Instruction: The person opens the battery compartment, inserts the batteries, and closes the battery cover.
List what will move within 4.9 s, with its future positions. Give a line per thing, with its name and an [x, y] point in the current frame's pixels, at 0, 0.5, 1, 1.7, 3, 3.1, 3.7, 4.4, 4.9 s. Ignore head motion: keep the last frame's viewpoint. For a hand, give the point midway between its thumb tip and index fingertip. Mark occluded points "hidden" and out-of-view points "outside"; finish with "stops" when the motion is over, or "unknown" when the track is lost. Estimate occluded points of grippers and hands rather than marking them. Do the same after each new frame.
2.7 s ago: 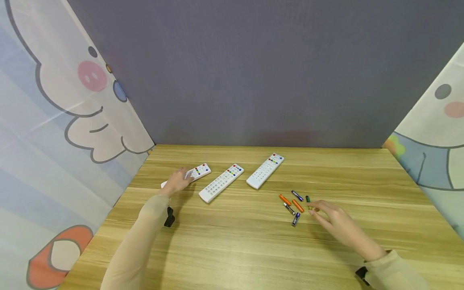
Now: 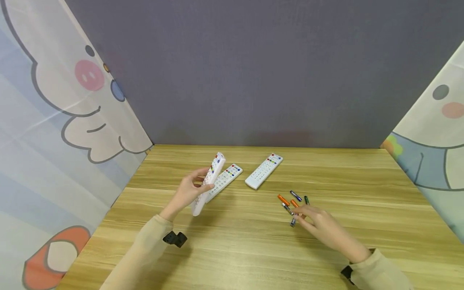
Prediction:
white remote control: [209, 184] [221, 189] [233, 193] [244, 197] [247, 200] [247, 200] [248, 203] [250, 205] [251, 206]
left hand: [210, 179] [218, 180] [227, 182] [237, 187] [233, 188] [232, 188] [225, 186] stops
right hand: [295, 219] [286, 222] [274, 224] [267, 221] [264, 223] [264, 223] [265, 228] [267, 232] [268, 232]

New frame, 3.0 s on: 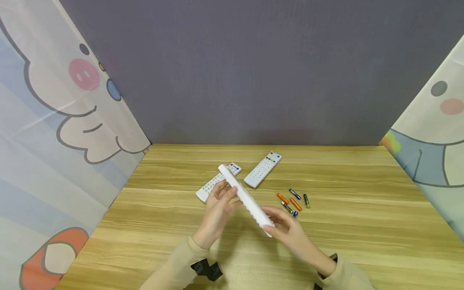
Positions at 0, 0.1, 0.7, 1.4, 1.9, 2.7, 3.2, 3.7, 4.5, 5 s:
white battery cover: hidden hidden [266, 217] [269, 220] [269, 221] [269, 224] [269, 225] [268, 227] [272, 224] [272, 221]
right hand: [263, 222] [263, 223] [265, 227] [267, 231] [267, 232] [261, 228] [259, 229] [260, 232] [265, 227] [267, 223]

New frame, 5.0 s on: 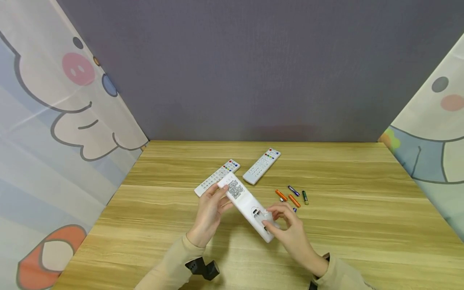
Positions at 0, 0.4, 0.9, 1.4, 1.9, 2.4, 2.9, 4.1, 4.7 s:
white remote control: [247, 206] [246, 207] [244, 208] [237, 208] [233, 208] stops
white battery cover: [270, 219] [270, 215] [279, 211] [293, 210] [307, 211] [312, 213] [316, 213] [321, 216] [321, 216]
left hand: [225, 187] [224, 187] [220, 189] [213, 190] [210, 190] stops
right hand: [266, 221] [269, 218] [279, 214] [293, 213] [305, 215] [310, 217] [313, 218] [306, 207] [296, 201]

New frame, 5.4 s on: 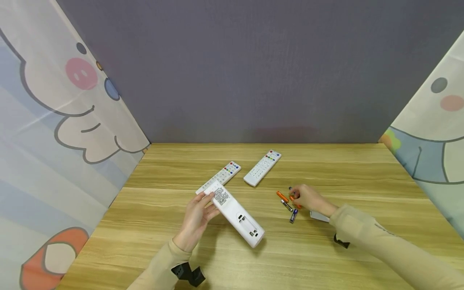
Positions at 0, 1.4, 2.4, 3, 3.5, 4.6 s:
white remote control: [234, 213] [236, 213] [240, 211] [244, 212] stops
orange battery: [296, 203] [292, 197] [277, 205] [268, 212] [263, 216] [261, 223]
left hand: [210, 195] [212, 196] [216, 194] [220, 194] stops
right hand: [294, 202] [292, 199] [277, 204] [267, 211] [261, 215] [255, 222]

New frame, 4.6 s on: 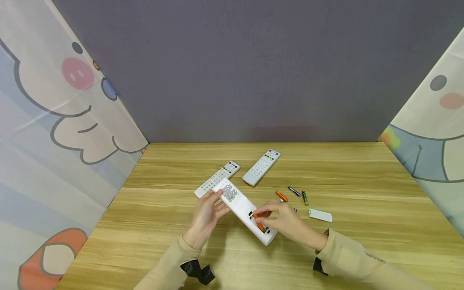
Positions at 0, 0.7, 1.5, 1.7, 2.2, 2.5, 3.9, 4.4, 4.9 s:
orange battery: [260, 223] [257, 225] [256, 228] [256, 228] [256, 228] [256, 228] [250, 224] stops
right hand: [254, 222] [255, 232] [256, 240] [256, 241] [256, 242] [255, 242] [264, 227] [274, 209] [283, 200]

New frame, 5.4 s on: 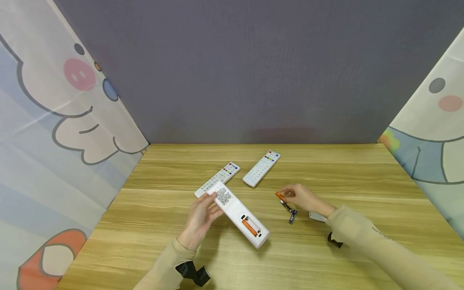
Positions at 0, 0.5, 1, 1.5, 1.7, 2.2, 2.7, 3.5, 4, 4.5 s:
orange battery: [250, 228] [250, 229] [250, 229] [251, 230] [251, 230] [251, 230] [251, 228] [252, 225] [254, 222] [255, 220]
orange battery: [281, 197] [281, 197] [281, 196] [281, 195] [282, 194] [283, 193] [282, 192] [275, 202] [271, 210] [267, 215]
right hand: [284, 199] [283, 199] [282, 198] [282, 199] [283, 199] [287, 195] [286, 196] [278, 207] [273, 216] [267, 223]

